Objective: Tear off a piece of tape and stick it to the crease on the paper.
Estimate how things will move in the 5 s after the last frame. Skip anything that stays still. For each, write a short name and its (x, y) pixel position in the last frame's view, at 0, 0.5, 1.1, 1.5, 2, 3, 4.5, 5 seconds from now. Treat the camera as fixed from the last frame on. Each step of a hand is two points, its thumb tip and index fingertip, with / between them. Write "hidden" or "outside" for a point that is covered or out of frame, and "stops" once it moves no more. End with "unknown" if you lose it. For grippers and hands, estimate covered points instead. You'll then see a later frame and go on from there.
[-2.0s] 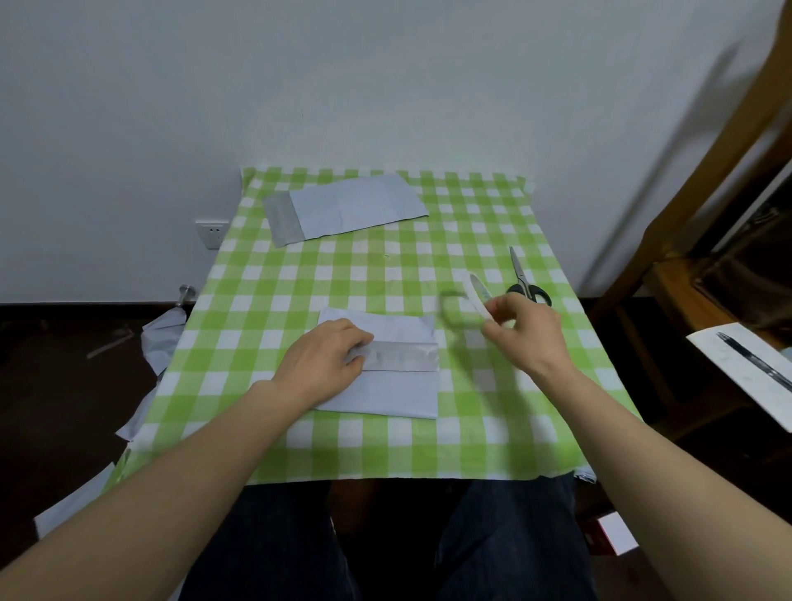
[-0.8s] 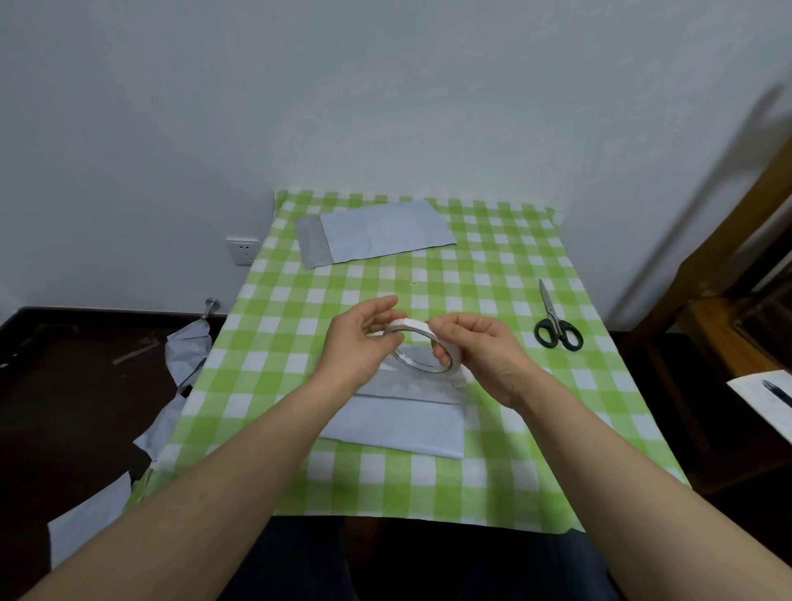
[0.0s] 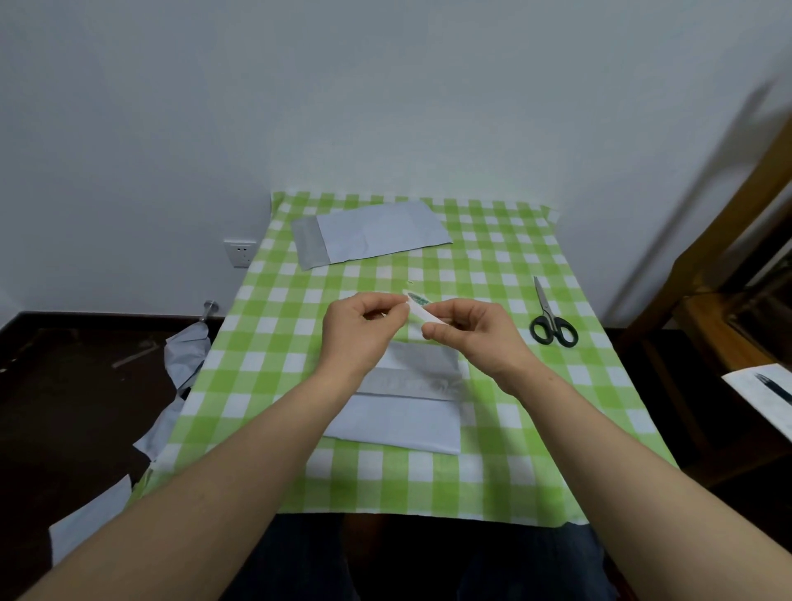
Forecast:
white tape roll: (429, 315) (449, 338) (478, 342) (482, 339) (489, 329) (480, 387) (504, 387) (509, 388)
left hand: (403, 305)/(409, 297) (396, 287)/(398, 289) (389, 283)/(391, 286) (385, 283)/(387, 285) (409, 283)/(411, 285) (354, 363)/(339, 370) (354, 372)/(340, 373) (360, 369)/(349, 373)
right hand: (422, 327)/(420, 312) (459, 310)/(432, 305) (471, 314)/(456, 308) (468, 312)/(465, 313) (490, 313)/(485, 304) (443, 357)/(444, 367) (481, 374)/(473, 375) (492, 370)/(476, 371)

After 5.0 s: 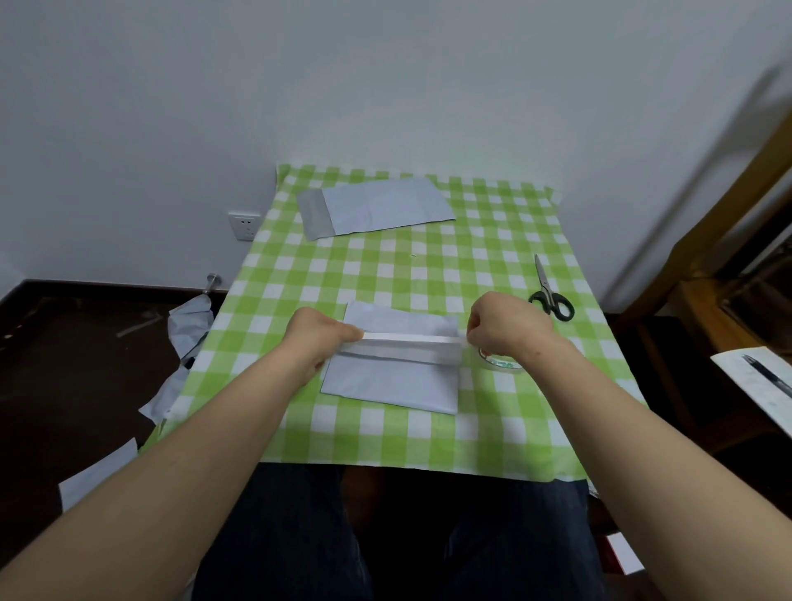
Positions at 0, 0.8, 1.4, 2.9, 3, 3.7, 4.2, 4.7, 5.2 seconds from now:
white tape roll: (506, 356) (526, 302) (505, 303) (506, 310) (506, 310) (515, 301) (510, 335) (507, 349) (496, 354)
left hand: (364, 331)/(353, 335) (415, 246)/(416, 253) (409, 272)/(406, 276) (412, 266)/(411, 274) (412, 266)/(411, 274) (399, 266)/(393, 274) (365, 310)/(351, 314) (354, 334)/(334, 337) (352, 338)/(338, 345)
right hand: (491, 336)/(475, 338) (503, 282)/(502, 284) (487, 304)/(483, 306) (565, 320)/(569, 328) (572, 310)/(571, 314) (501, 295)/(487, 288) (479, 303)/(482, 311) (464, 335)/(474, 343) (456, 339)/(461, 335)

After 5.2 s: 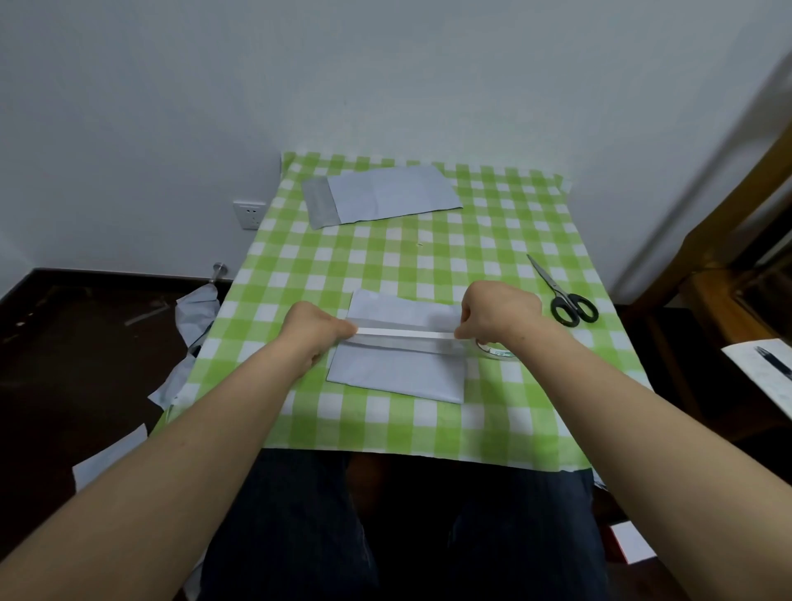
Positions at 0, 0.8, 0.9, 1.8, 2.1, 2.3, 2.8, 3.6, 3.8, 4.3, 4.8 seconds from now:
left hand: (357, 327)/(343, 334) (354, 336)/(338, 341) (353, 338)/(338, 344) (350, 339)/(335, 348) (350, 341)/(336, 349) (351, 341)/(335, 347) (350, 340)/(335, 346) (349, 341)/(338, 343) (349, 342)/(337, 345) (346, 343)/(335, 348) (340, 345)/(330, 346)
right hand: (462, 328)/(466, 324) (458, 333)/(460, 328) (457, 334)/(460, 329) (456, 335)/(455, 331) (460, 336)/(462, 333) (459, 333)/(462, 328) (461, 331)/(458, 328) (460, 334)/(456, 331) (458, 334)/(450, 326) (459, 332)/(450, 327) (454, 333)/(443, 330)

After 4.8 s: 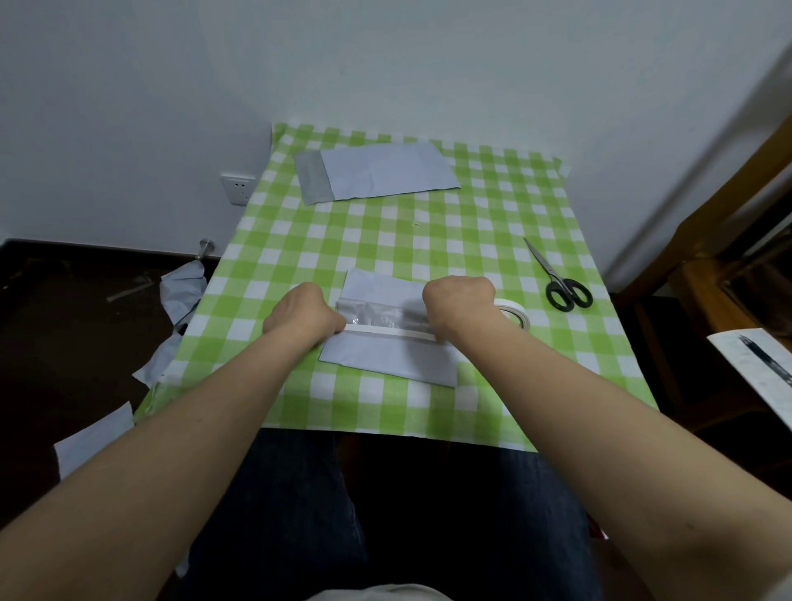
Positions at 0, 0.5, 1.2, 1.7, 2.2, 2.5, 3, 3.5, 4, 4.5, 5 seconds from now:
white tape roll: (495, 321) (494, 321) (495, 322) (498, 326) (508, 338) (510, 341) (506, 339) (509, 331) (514, 337) (519, 336) (508, 338)
left hand: (334, 324)/(323, 325) (308, 295)/(321, 283) (413, 343)/(418, 336) (412, 340)/(416, 336) (407, 343)/(414, 336) (408, 343)/(413, 339) (408, 341)/(414, 338) (417, 338)/(414, 337) (428, 344)/(437, 339) (455, 329)/(451, 332) (483, 300)/(504, 340)
right hand: (450, 315)/(439, 311) (449, 316)/(438, 312) (446, 314)/(439, 308) (459, 321)/(470, 319) (461, 319)/(470, 328) (468, 324)/(478, 321) (470, 325)/(473, 315) (468, 318)/(463, 314) (455, 326)/(483, 324) (499, 305)/(496, 316) (499, 327)/(487, 302)

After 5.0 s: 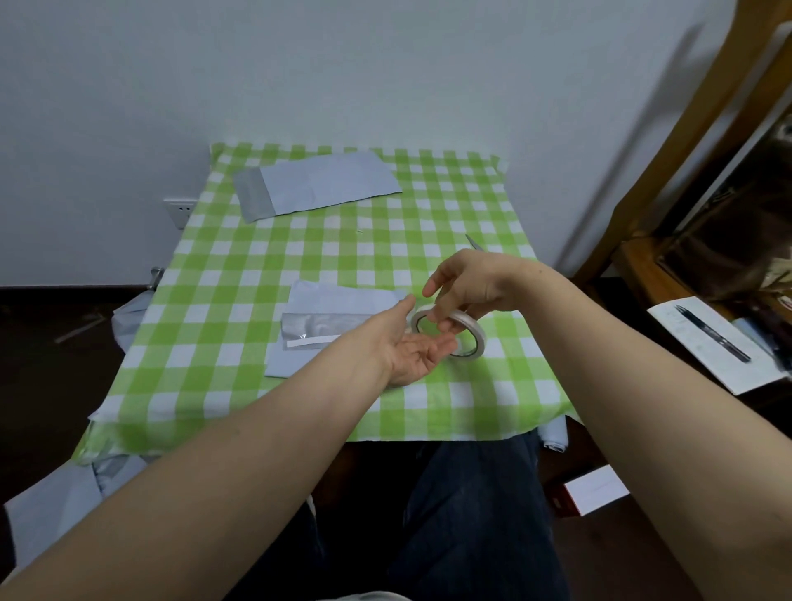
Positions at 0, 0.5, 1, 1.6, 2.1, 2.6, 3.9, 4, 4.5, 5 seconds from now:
white tape roll: (447, 332) (447, 341) (445, 343) (390, 329) (360, 343) (351, 346) (345, 353) stops
black-handled scissors: (479, 250) (479, 250) (479, 250) (479, 250) (503, 270) (501, 279) (451, 322) (450, 319) (451, 317) (438, 318)
folded gray paper: (342, 331) (342, 331) (343, 327) (398, 295) stops
left hand: (420, 298)/(446, 335) (438, 314)/(445, 328) (439, 312)/(444, 331) (414, 296)/(407, 306) (397, 310)/(383, 319) (384, 314)/(377, 319) (355, 317)/(358, 324) stops
right hand: (436, 323)/(424, 300) (423, 283)/(415, 277) (399, 302)/(392, 288) (426, 339)/(433, 340) (515, 283)/(515, 289) (503, 296)/(518, 298) (434, 314)/(456, 358) (432, 314)/(456, 358) (442, 315)/(454, 361) (422, 316)/(445, 352)

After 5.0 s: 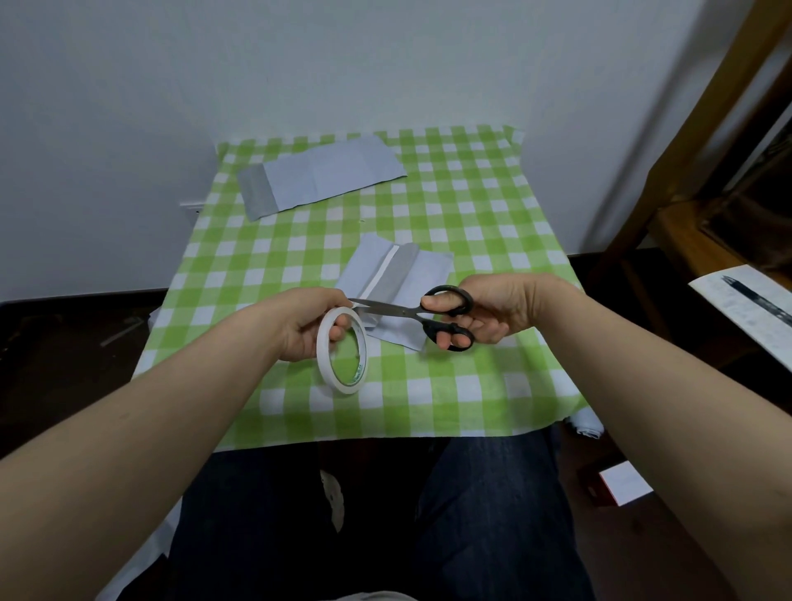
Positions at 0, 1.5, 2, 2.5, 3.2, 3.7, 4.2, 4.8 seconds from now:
white tape roll: (342, 351) (335, 348) (329, 346) (322, 352) (345, 294) (406, 247) (466, 206) (507, 231)
black-handled scissors: (416, 313) (407, 308) (405, 312) (398, 306) (477, 258) (488, 267) (488, 276) (488, 276)
left hand: (351, 313)/(355, 318) (349, 305)/(360, 315) (346, 306)/(356, 314) (341, 310)/(352, 318) (350, 257)/(363, 255) (412, 234)/(418, 228) (444, 199)/(459, 189) (367, 236)/(372, 226)
right hand: (419, 308)/(445, 345) (404, 301)/(436, 333) (404, 308)/(433, 337) (411, 288)/(426, 352) (483, 280)/(494, 282) (496, 288)/(511, 285) (465, 234)/(468, 241) (531, 247)/(531, 241)

